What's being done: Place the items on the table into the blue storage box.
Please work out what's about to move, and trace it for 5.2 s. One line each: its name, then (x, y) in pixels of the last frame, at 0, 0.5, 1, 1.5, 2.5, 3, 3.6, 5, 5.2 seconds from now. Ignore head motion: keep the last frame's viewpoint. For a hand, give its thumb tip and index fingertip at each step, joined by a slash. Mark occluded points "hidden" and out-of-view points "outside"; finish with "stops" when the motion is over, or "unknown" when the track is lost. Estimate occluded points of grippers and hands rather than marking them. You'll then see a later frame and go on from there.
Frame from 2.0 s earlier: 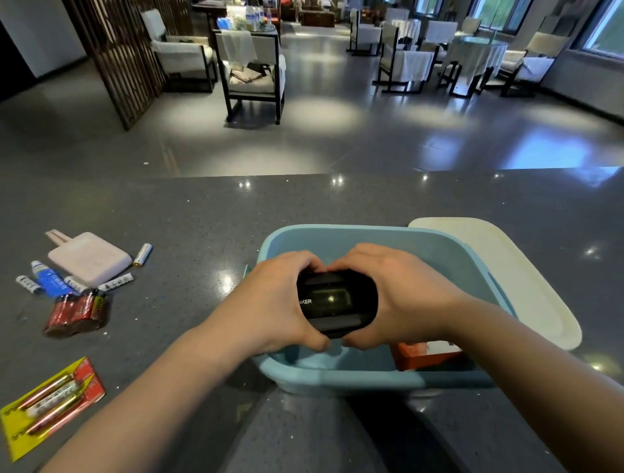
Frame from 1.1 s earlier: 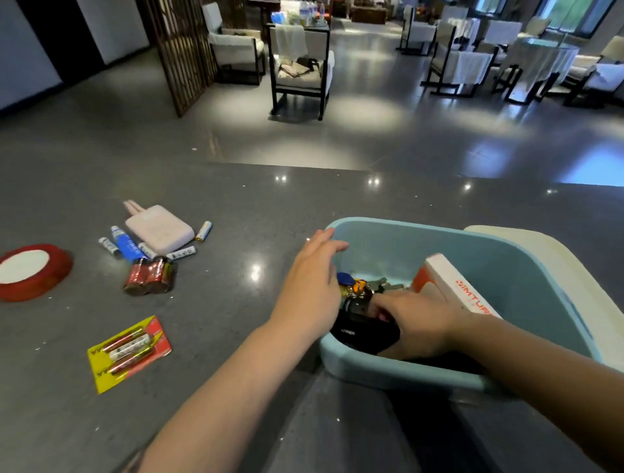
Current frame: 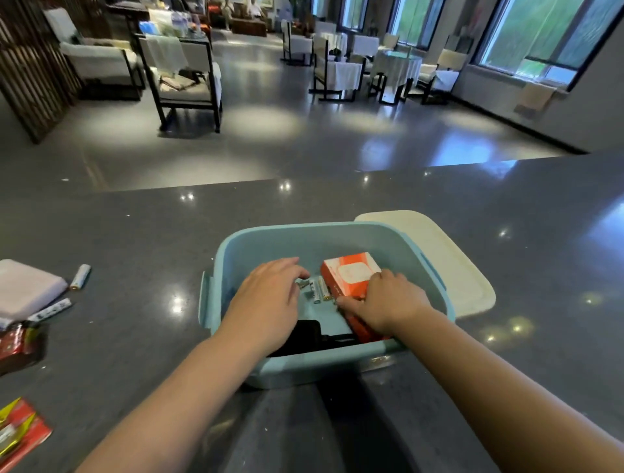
orange and white WiFi box: (358, 288) (355, 295) hidden hidden (376, 323) stops
yellow and red battery blister pack: (15, 434) (15, 434) (15, 434) outside outside (47, 332) (286, 292) (258, 328) (258, 328)
pack of two large red batteries: (18, 346) (18, 346) (18, 346) (7, 351) (106, 371) (197, 314) (315, 267) (304, 288) (304, 288)
left hand: (295, 277)/(311, 264) (271, 279)/(280, 261) outside outside outside/(26, 414) (95, 363)/(102, 283) (307, 308)/(300, 262) outside outside
right hand: (340, 296)/(374, 281) (320, 289)/(363, 256) outside/(2, 347) outside (60, 416)/(73, 352) (137, 371)/(157, 281) (314, 288)/(313, 260) (9, 357)/(5, 335) outside/(8, 293)

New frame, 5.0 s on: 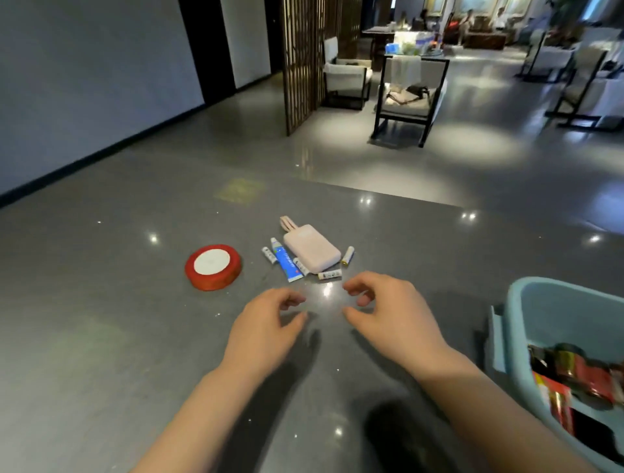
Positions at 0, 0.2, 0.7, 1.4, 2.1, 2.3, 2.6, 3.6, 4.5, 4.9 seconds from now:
yellow and red battery blister pack: (554, 400) (554, 400) (554, 400) (554, 400) (570, 415) (570, 417) (588, 382) (554, 358) stops
pink power bank with strap: (312, 248) (312, 248) (311, 247) outside outside outside outside outside outside outside
left hand: (305, 315)/(306, 300) (273, 295)/(276, 281) (285, 280)/(289, 266) (535, 324)/(554, 294) (555, 434)/(562, 384) (554, 436)/(558, 389) (576, 418)/(575, 359) (565, 340)/(577, 319) outside (595, 338)/(593, 320)
right hand: (347, 310)/(344, 291) (318, 274)/(323, 254) (295, 254)/(323, 237) (610, 335)/outside outside outside outside (614, 435)/(622, 381) outside outside/(620, 388)

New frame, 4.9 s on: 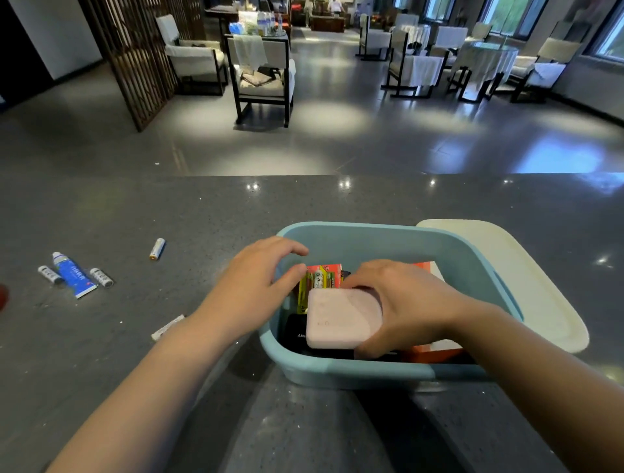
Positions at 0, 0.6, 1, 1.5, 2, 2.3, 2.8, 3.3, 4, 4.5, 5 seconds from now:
pink power bank with strap: (345, 318) (323, 333) stops
white battery: (168, 328) (168, 328) (128, 314) (76, 296) (100, 281) (207, 264) (329, 265) (343, 276) hidden hidden hidden
white battery: (157, 249) (157, 249) (157, 249) (158, 248) (165, 272) (291, 310) (361, 274) (368, 284) hidden hidden hidden
left hand: (307, 261)/(312, 247) (245, 272)/(260, 257) (159, 339)/(193, 308) (91, 307)/(97, 276) (113, 293)/(115, 265) (222, 288)/(229, 249) (341, 286)/(342, 249) (350, 296)/(355, 265) (198, 279)/(196, 259) (4, 319)/(11, 299) (63, 277)/(56, 261)
right hand: (353, 352)/(340, 295) (309, 341)/(308, 297) (160, 265)/(152, 235) (133, 263)/(139, 227) (129, 290)/(141, 251) (252, 348)/(263, 290) (350, 291)/(351, 261) (371, 293)/(363, 266) (210, 271)/(208, 249) (90, 301)/(72, 284) (103, 286)/(88, 271)

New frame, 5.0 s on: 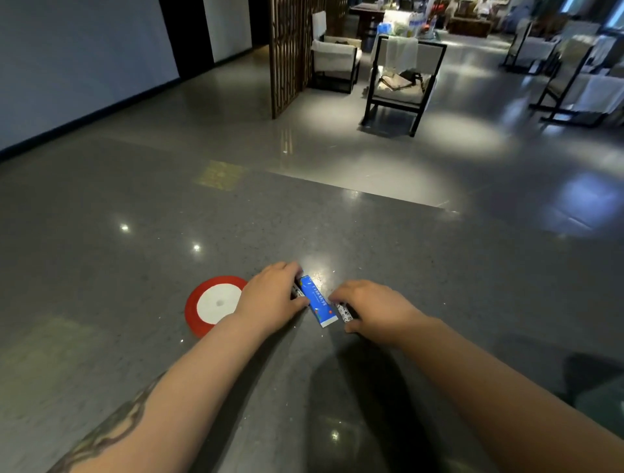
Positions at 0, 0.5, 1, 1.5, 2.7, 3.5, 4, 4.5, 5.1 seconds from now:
white battery: (297, 291) (390, 332) outside outside hidden hidden hidden hidden hidden
white battery: (344, 312) (440, 352) outside outside hidden hidden hidden hidden hidden
red ribbon roll: (218, 305) (218, 305) (218, 305) (218, 305) (218, 305) (277, 306) outside outside outside
blue tube: (317, 299) (317, 299) (317, 299) (317, 299) (317, 299) (354, 301) outside outside outside
left hand: (309, 298)/(301, 276) (402, 348)/(397, 318) outside outside (251, 360)/(244, 323) (301, 341)/(268, 270) outside outside outside
right hand: (346, 322)/(327, 296) (429, 376)/(426, 332) outside outside (334, 364)/(320, 331) (353, 319)/(364, 309) outside outside outside

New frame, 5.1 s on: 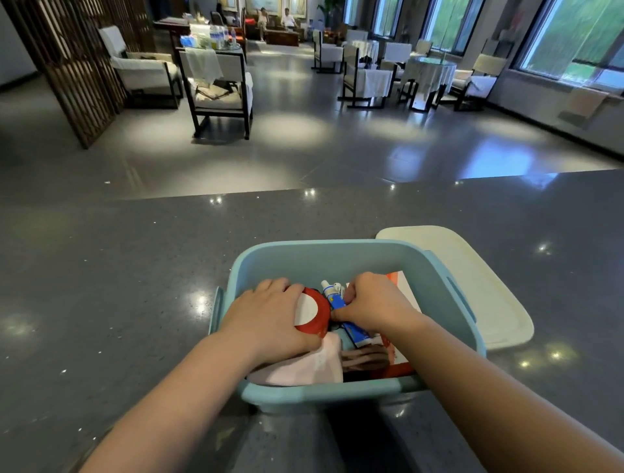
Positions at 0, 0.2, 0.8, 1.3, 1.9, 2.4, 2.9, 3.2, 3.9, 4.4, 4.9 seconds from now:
blue tube: (343, 312) (342, 322) (356, 331) (356, 331) (356, 331) hidden hidden hidden hidden hidden hidden
cream lid with blue handle: (468, 283) (468, 283) (468, 283) (451, 279) (507, 264) (360, 306) (342, 316) (338, 313) (346, 317) stops
left hand: (326, 336)/(309, 289) (327, 334)/(311, 289) (390, 288)/(381, 259) (370, 285)/(364, 265) (325, 323)/(316, 296) (239, 271)/(244, 236) (313, 330)/(308, 278) (368, 311)/(358, 265) (367, 313)/(357, 268) (258, 310)/(244, 271) (249, 318)/(228, 278)
right hand: (334, 314)/(359, 317) (335, 312)/(358, 318) (441, 278)/(440, 263) (437, 276)/(449, 273) (503, 250)/(515, 251) (367, 297)/(369, 279) (358, 298)/(348, 286) (415, 301)/(436, 277) (429, 302)/(454, 284) (299, 322)/(297, 280) (286, 330)/(271, 295)

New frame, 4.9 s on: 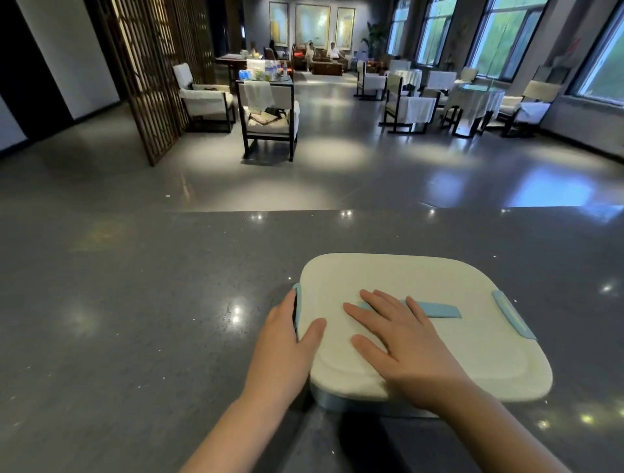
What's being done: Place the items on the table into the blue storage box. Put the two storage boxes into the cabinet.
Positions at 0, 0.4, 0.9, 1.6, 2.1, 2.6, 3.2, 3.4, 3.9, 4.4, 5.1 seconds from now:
cream lid with blue handle: (417, 322) (417, 322) (417, 322) (417, 322) (417, 322) (417, 322) (420, 338) (448, 382) outside hidden hidden
blue storage box: (380, 407) (380, 407) (380, 407) (380, 407) (380, 407) (380, 407) (386, 416) (384, 458) outside outside outside
left hand: (323, 318)/(304, 282) (321, 317)/(304, 284) (321, 314)/(305, 280) (321, 314)/(308, 283) (329, 317)/(320, 292) (332, 314)/(313, 287) (340, 304)/(313, 273) (360, 321)/(344, 280) outside outside outside
right hand: (355, 332)/(341, 301) (354, 333)/(339, 303) (354, 331)/(338, 301) (352, 330)/(338, 299) (353, 330)/(339, 299) (394, 313)/(382, 288) (507, 331)/(499, 315) (560, 408)/(558, 385) unknown

